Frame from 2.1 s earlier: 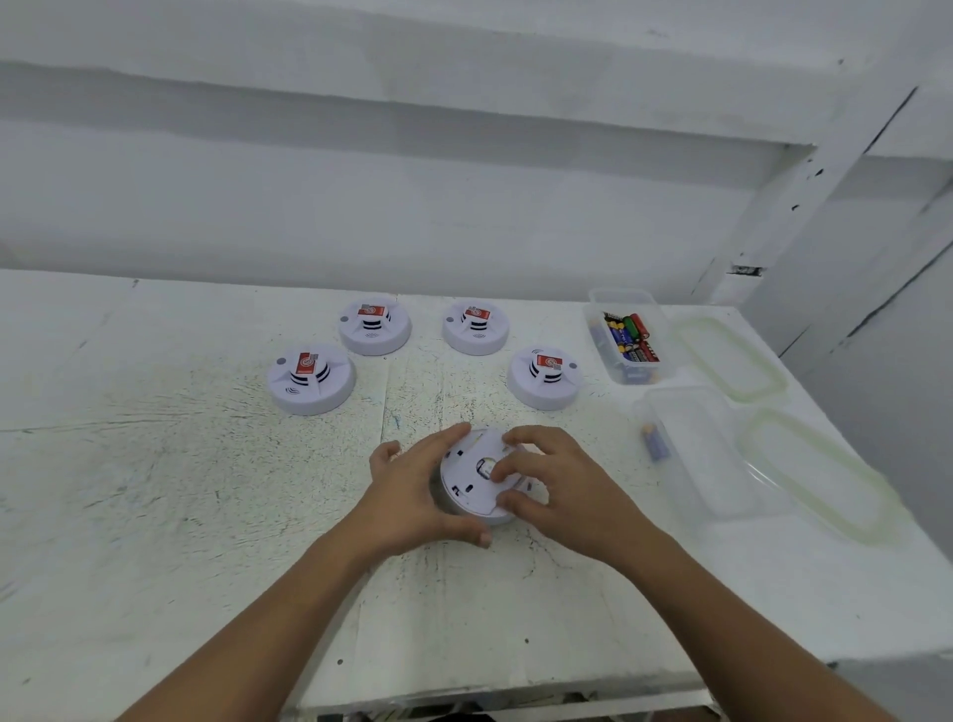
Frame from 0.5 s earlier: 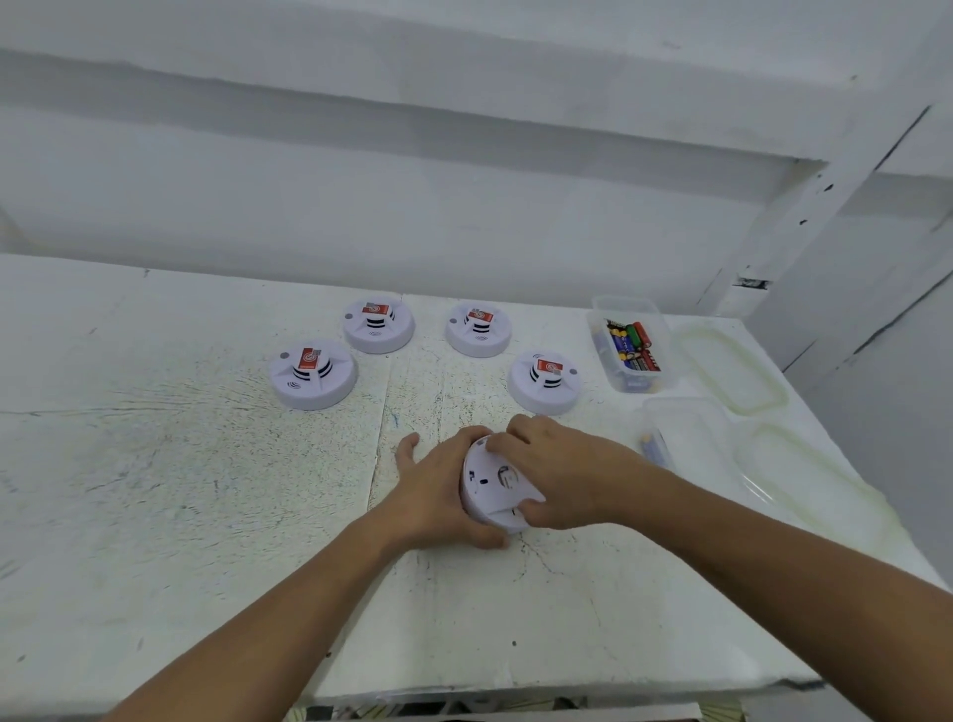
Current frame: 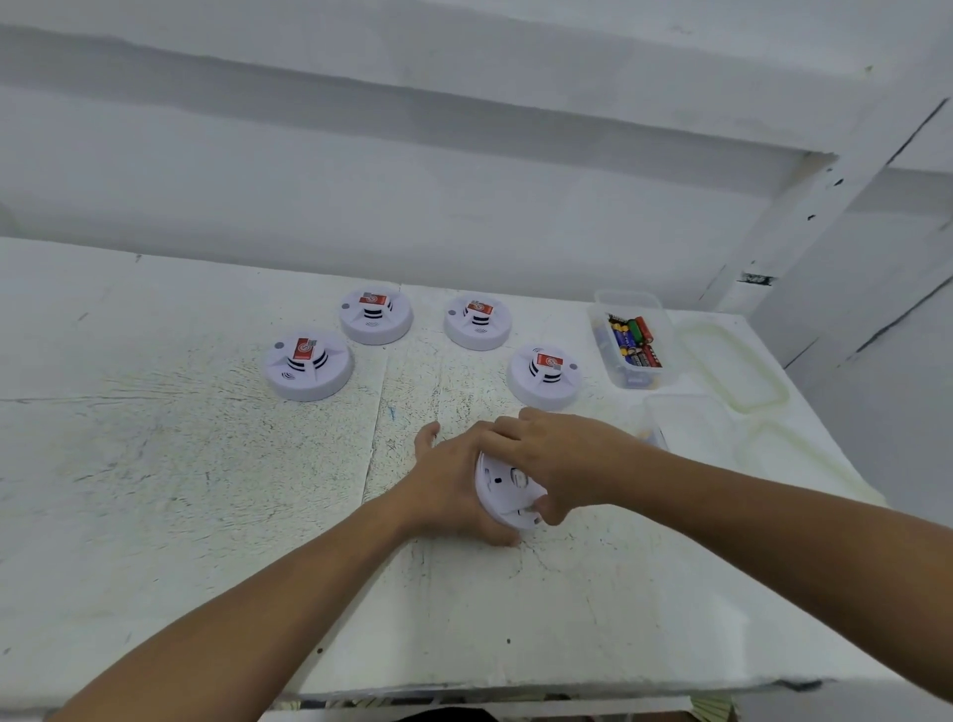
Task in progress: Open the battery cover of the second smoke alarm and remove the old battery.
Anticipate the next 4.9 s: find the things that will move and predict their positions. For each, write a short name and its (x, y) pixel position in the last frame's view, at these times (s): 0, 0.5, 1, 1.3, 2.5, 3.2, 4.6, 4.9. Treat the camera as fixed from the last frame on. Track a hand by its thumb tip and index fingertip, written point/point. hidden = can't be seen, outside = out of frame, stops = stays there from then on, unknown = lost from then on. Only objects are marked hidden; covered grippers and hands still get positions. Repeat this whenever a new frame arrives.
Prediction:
white round smoke alarm: (509, 487) (508, 485) (506, 480) (505, 481) (502, 479) (485, 483) hidden (509, 478)
white battery cover plate: (515, 479) (517, 473) (526, 471) (540, 457) (600, 467) stops
yellow and black battery: hidden hidden hidden (501, 487) (496, 486) (491, 465) (688, 426) (670, 441)
left hand: (531, 530)/(529, 449) (526, 531)/(523, 449) (532, 536)/(511, 435) (523, 538)/(496, 429) (529, 548)/(490, 430) (522, 531)/(502, 444) unknown
right hand: (533, 514)/(474, 444) (525, 496)/(480, 441) (510, 500)/(500, 446) (520, 451)/(539, 430) (501, 469)/(492, 456) (486, 466)/(486, 456) (683, 427)/(692, 425) (677, 431)/(674, 442)

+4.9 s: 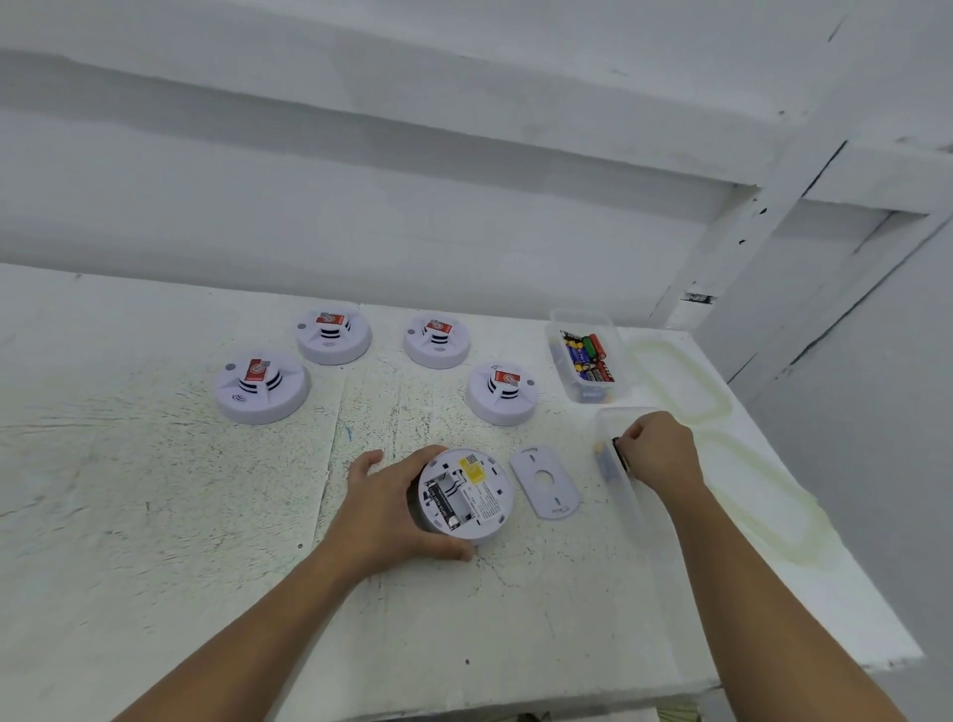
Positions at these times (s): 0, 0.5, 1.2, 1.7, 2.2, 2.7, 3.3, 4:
black and silver battery: (442, 505) (442, 505) (441, 506) (440, 507) (447, 507) (450, 487) (654, 433) (632, 455)
right hand: (628, 442)/(626, 453) (643, 398)/(632, 408) (464, 512)/(451, 511) (462, 506)/(463, 511) (454, 522)/(454, 515) (465, 492)/(455, 483) (655, 437)/(639, 416) (645, 446)/(642, 460)

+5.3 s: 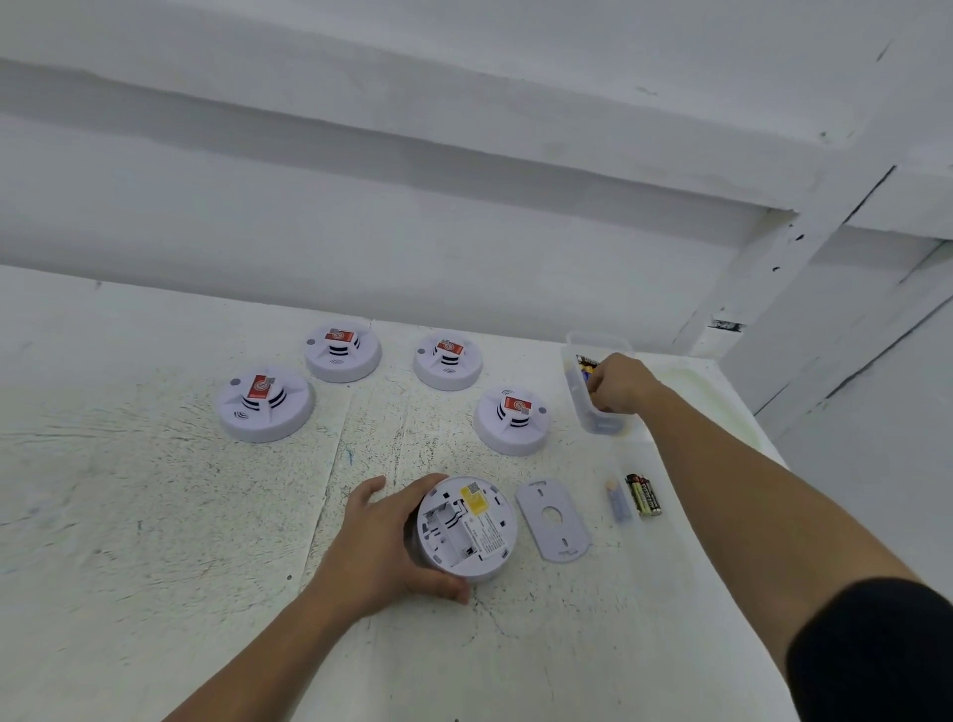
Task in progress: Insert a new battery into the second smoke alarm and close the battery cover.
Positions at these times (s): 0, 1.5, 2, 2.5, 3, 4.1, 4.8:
black battery with white lettering: hidden (463, 498) (450, 538) (441, 542) stops
left hand: (482, 603)/(455, 478) (482, 610)/(466, 490) (456, 595)/(459, 476) (459, 590)/(454, 478) (457, 587)/(455, 479) (467, 583)/(461, 482) unknown
right hand: (605, 396)/(595, 402) (460, 508)/(454, 483) (451, 543)/(439, 521) (459, 558)/(449, 552) (461, 555)/(447, 536) (481, 466)/(469, 466) (601, 384)/(605, 388)

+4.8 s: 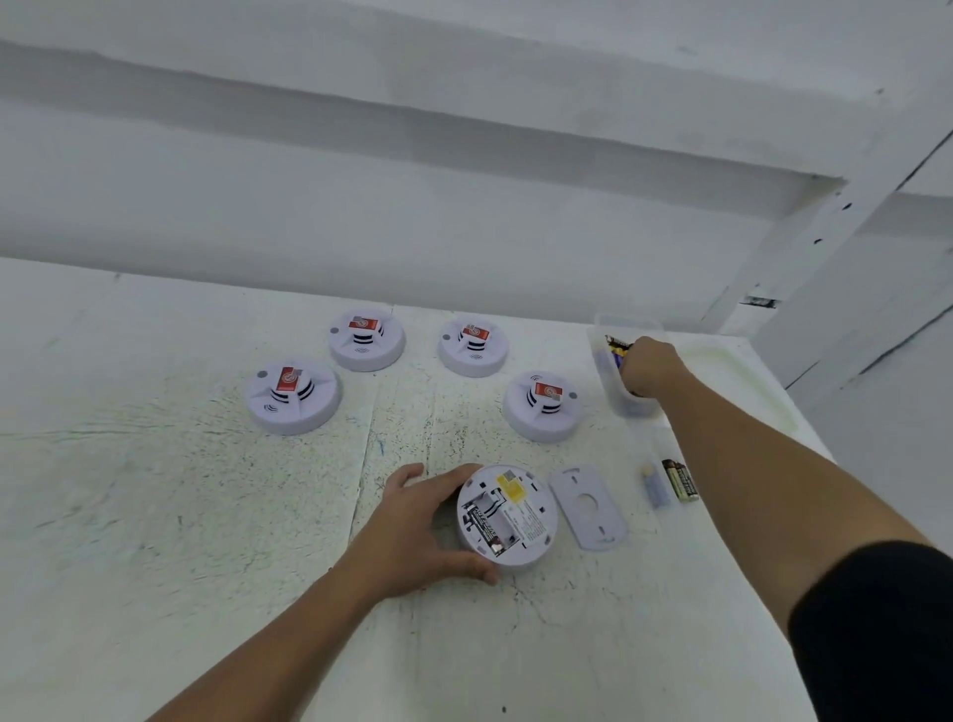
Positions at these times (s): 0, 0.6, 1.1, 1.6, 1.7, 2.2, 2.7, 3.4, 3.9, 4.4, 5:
blue and yellow battery: hidden hidden hidden (638, 336) (631, 335) (502, 487) (492, 510) (499, 534) (497, 526) stops
right hand: (632, 368)/(637, 374) (643, 379)/(644, 374) (632, 369)/(620, 374) (637, 342)/(637, 317) (629, 343)/(629, 320) (490, 481)/(498, 463) (485, 507)/(493, 498) (480, 507)/(488, 506) (480, 509)/(494, 455) (481, 497)/(493, 461) (585, 498)/(582, 495)

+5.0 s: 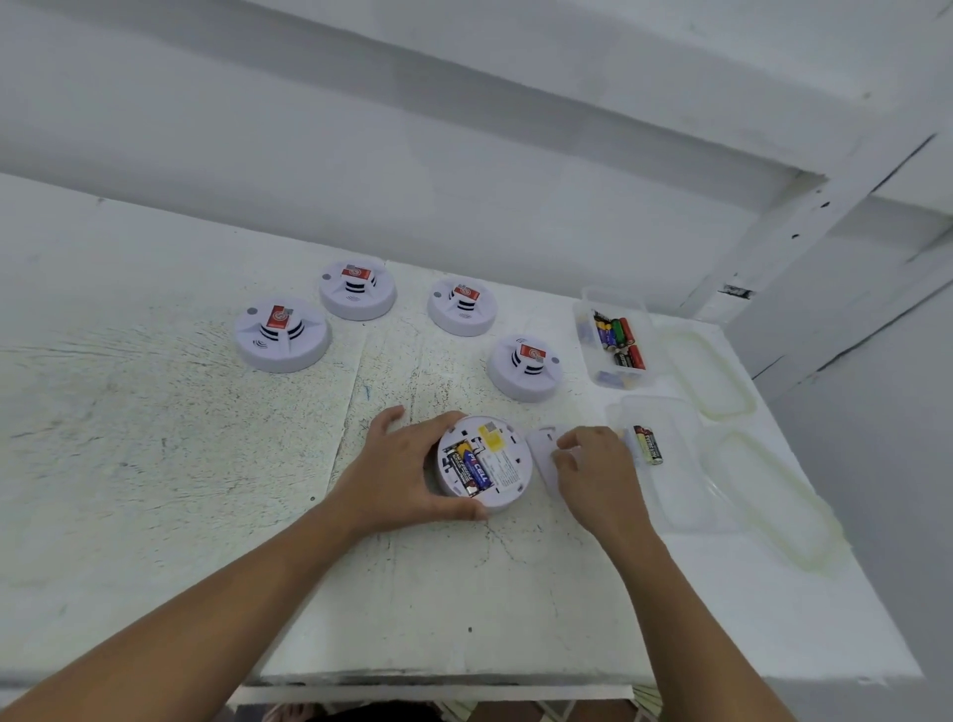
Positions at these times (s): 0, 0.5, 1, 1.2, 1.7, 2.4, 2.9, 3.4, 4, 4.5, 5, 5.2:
white round smoke alarm: (484, 463) (485, 473) (482, 474) (482, 474) (480, 474) (477, 474) (476, 473) (479, 475) (484, 445) (465, 422) stops
white battery cover plate: (552, 456) (560, 453) (521, 446) (496, 464) (483, 469) (480, 469) (480, 467) (486, 472) hidden hidden hidden hidden
blue and yellow battery: (474, 467) (474, 476) (473, 476) (478, 494) hidden hidden hidden hidden hidden hidden hidden hidden
left hand: (493, 510)/(470, 410) (489, 530)/(478, 418) (486, 539)/(475, 418) (485, 532)/(476, 424) (485, 530)/(477, 421) (483, 533)/(479, 423) (484, 534)/(479, 422) (482, 539)/(476, 424) (461, 418)/(470, 447) (437, 435)/(444, 419) (440, 435)/(443, 418) (427, 433)/(436, 410)
right hand: (560, 450)/(558, 449) (547, 459)/(560, 462) (515, 465)/(520, 448) (501, 487)/(496, 468) (504, 484)/(490, 475) (485, 491)/(456, 464) (483, 491)/(456, 462) (482, 493)/(465, 458) (500, 461)/(504, 420) (497, 415)/(486, 402) (501, 422)/(491, 407) (496, 423)/(487, 408)

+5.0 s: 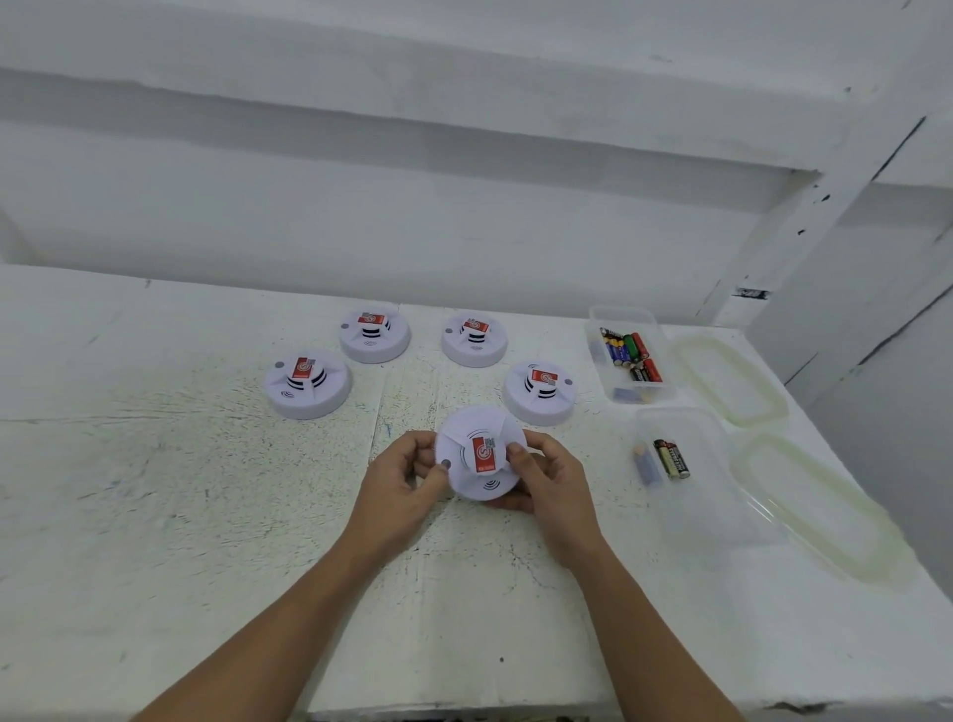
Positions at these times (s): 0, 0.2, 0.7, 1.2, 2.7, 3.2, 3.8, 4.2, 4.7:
white round smoke alarm: (481, 453) (476, 452) (473, 452) (475, 454) (475, 455) (474, 457) (475, 456) (475, 456) (450, 429)
left hand: (453, 464)/(456, 448) (442, 463)/(449, 441) (435, 459)/(445, 434) (437, 460)/(446, 431) (434, 460)/(442, 433) (437, 461)/(443, 433) (436, 462)/(444, 435) (439, 461)/(445, 434) (413, 426)/(413, 409)
right hand: (513, 446)/(503, 433) (508, 448)/(500, 434) (506, 453)/(495, 442) (508, 455)/(497, 444) (507, 458)/(497, 448) (507, 458)/(497, 447) (507, 458)/(496, 449) (507, 458)/(496, 449) (475, 432)/(475, 421)

